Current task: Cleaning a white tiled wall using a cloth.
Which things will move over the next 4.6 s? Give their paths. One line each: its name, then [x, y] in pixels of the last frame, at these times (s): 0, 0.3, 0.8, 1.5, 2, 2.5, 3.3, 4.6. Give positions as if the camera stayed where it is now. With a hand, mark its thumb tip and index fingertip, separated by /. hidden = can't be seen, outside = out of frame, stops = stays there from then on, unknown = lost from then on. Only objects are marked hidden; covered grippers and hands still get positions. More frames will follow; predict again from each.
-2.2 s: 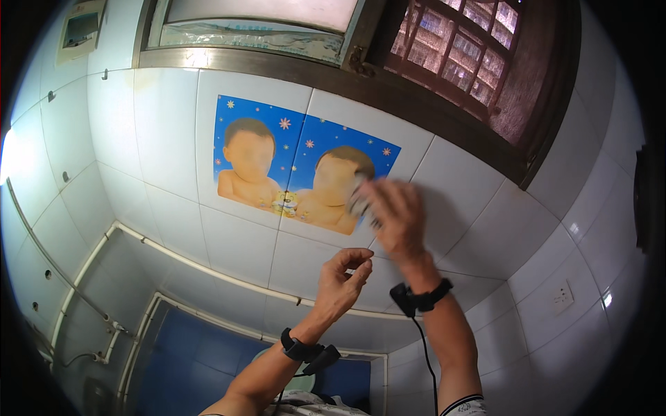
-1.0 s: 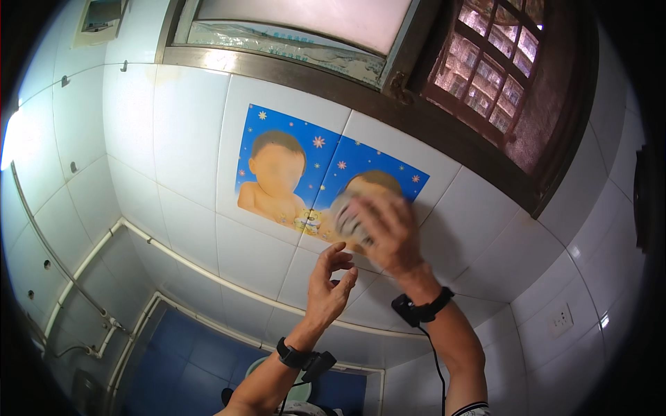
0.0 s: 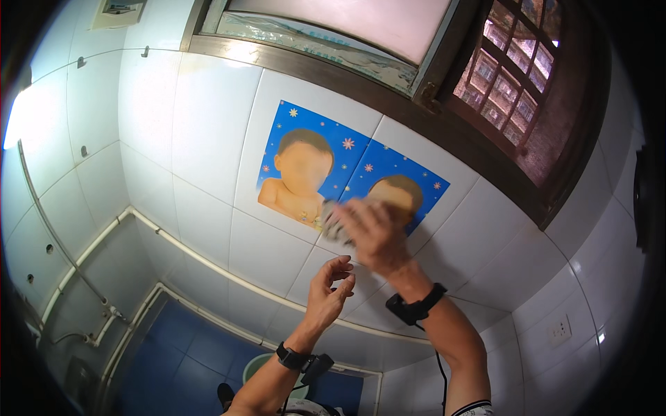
gray cloth: [339, 223] [352, 204] [364, 216] [336, 285] [348, 274] [319, 240] [327, 227] [318, 199]
left hand: [354, 278]/[349, 258] [354, 282]/[350, 264] [350, 287]/[345, 270] [344, 292]/[337, 277] [349, 293]/[345, 283] [335, 280]/[333, 270] [336, 255]/[338, 240] [320, 253]/[324, 232]
right hand: [355, 222]/[343, 201] [366, 219]/[363, 194] [376, 227]/[375, 211] [357, 283]/[345, 270] [358, 275]/[348, 259] [336, 238]/[327, 223] [329, 241]/[327, 204] [334, 196]/[320, 179]

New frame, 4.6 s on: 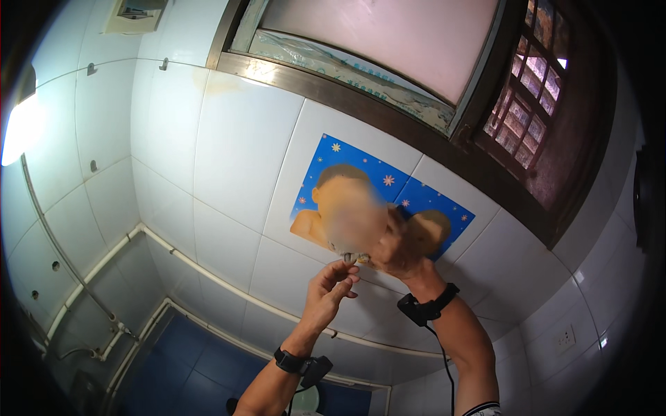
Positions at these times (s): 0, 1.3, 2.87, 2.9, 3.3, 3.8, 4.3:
gray cloth: [354, 231] [304, 168] [270, 255] [270, 252] [274, 260] [286, 265] [302, 271]
left hand: [349, 280]/[352, 260] [327, 270]/[333, 257] [279, 279]/[270, 265] [276, 279]/[268, 265] [285, 277]/[274, 259] [305, 289]/[298, 266] [324, 298]/[307, 269]
right hand: [368, 228]/[357, 212] [322, 171]/[297, 151] [269, 251]/[254, 240] [269, 251]/[255, 239] [279, 258]/[264, 245] [293, 262]/[279, 249] [311, 267]/[298, 253]

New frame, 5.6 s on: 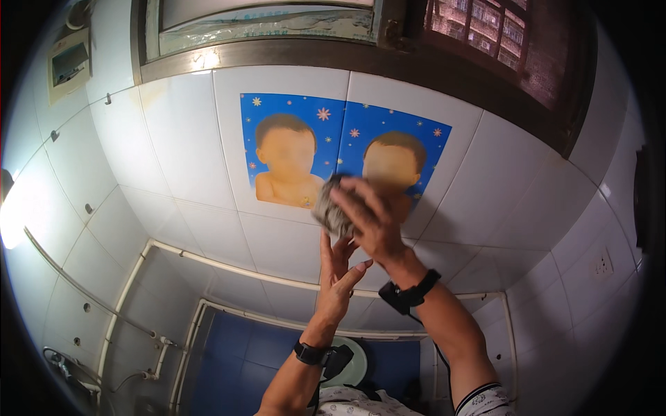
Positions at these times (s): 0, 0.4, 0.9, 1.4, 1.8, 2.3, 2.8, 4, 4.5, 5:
gray cloth: [337, 207] [379, 202] [413, 201] [426, 212] [399, 254] [392, 263] [387, 260] [337, 237] [313, 235] [305, 237]
left hand: [365, 263]/[335, 225] [401, 260]/[373, 216] [430, 252]/[408, 217] [439, 252]/[422, 223] [410, 265]/[399, 248] [402, 267]/[394, 261] [397, 265]/[391, 262] [344, 247]/[335, 235] [322, 244]/[318, 236] [312, 244]/[311, 239]
right hand: [349, 220]/[338, 200] [376, 214]/[370, 192] [411, 212]/[414, 188] [427, 221]/[430, 197] [407, 258]/[408, 240] [407, 265]/[404, 253] [399, 268]/[397, 252] [347, 247]/[342, 231] [324, 250]/[319, 229] [317, 251]/[310, 231]

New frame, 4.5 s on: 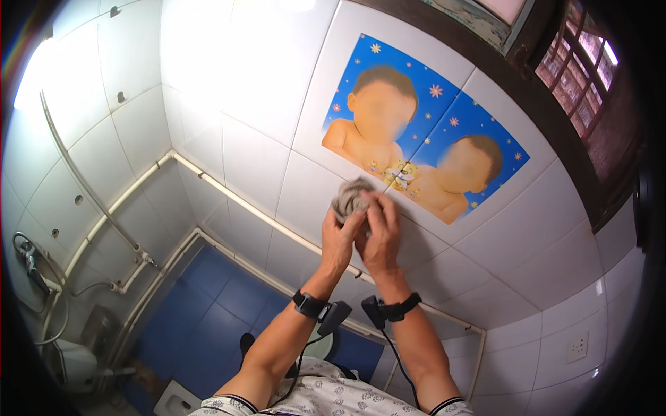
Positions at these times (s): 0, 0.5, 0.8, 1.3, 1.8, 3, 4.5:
gray cloth: [354, 201] [344, 200] [336, 202] [329, 181] [316, 181] [294, 176] [293, 194]
left hand: [361, 213]/[356, 204] [350, 210]/[347, 205] [341, 207]/[339, 207] [332, 191]/[331, 181] [322, 190]/[321, 185] [301, 186]/[304, 181] [293, 206]/[295, 199]
right hand: [360, 219]/[365, 197] [350, 219]/[353, 196] [341, 216]/[347, 192] [336, 199]/[337, 175] [325, 195]/[326, 172] [303, 192]/[301, 169] [298, 215]/[299, 192]

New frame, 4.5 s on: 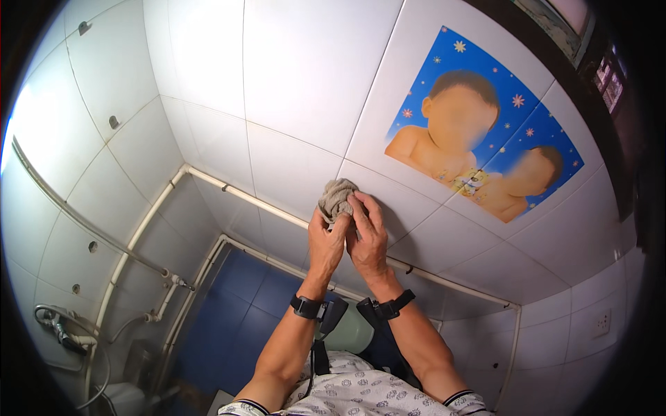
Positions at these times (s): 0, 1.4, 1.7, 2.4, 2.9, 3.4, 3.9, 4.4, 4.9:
gray cloth: [337, 201] [357, 223] [352, 237] [362, 244] [372, 246] [386, 243] [409, 238] [426, 237] [424, 237]
left hand: [340, 215]/[337, 204] [360, 232]/[357, 226] [358, 244]/[355, 238] [369, 252]/[366, 253] [379, 255]/[374, 252] [392, 255]/[389, 251] [413, 254]/[407, 248] [429, 254]/[422, 250] [428, 253]/[423, 250]
right hand: [346, 223]/[347, 200] [365, 238]/[370, 220] [361, 250]/[364, 233] [375, 258]/[376, 241] [384, 259]/[386, 244] [397, 258]/[402, 243] [418, 254]/[424, 240] [431, 255]/[439, 240] [432, 254]/[440, 240]

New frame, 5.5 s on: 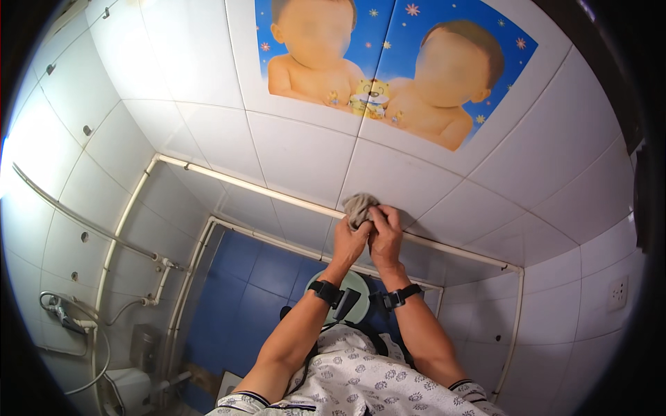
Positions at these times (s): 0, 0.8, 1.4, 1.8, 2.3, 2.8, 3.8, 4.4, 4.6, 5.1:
gray cloth: [360, 209] [384, 205] [387, 228] [457, 254] [454, 256] [383, 232] [326, 212] [355, 223] [303, 203] [276, 199]
left hand: [368, 219]/[364, 215] [389, 218]/[384, 211] [394, 240]/[393, 238] [460, 266]/[456, 261] [450, 267]/[443, 263] [379, 242]/[374, 241] [315, 213]/[307, 208] [350, 225]/[342, 215] [297, 210]/[288, 200] [280, 207]/[270, 194]
right hand: [373, 222]/[371, 207] [397, 215]/[399, 199] [402, 242]/[400, 226] [465, 268]/[469, 255] [444, 269]/[460, 256] [379, 248]/[389, 229] [327, 228]/[324, 215] [354, 242]/[354, 222] [306, 226]/[301, 206] [284, 216]/[284, 198]

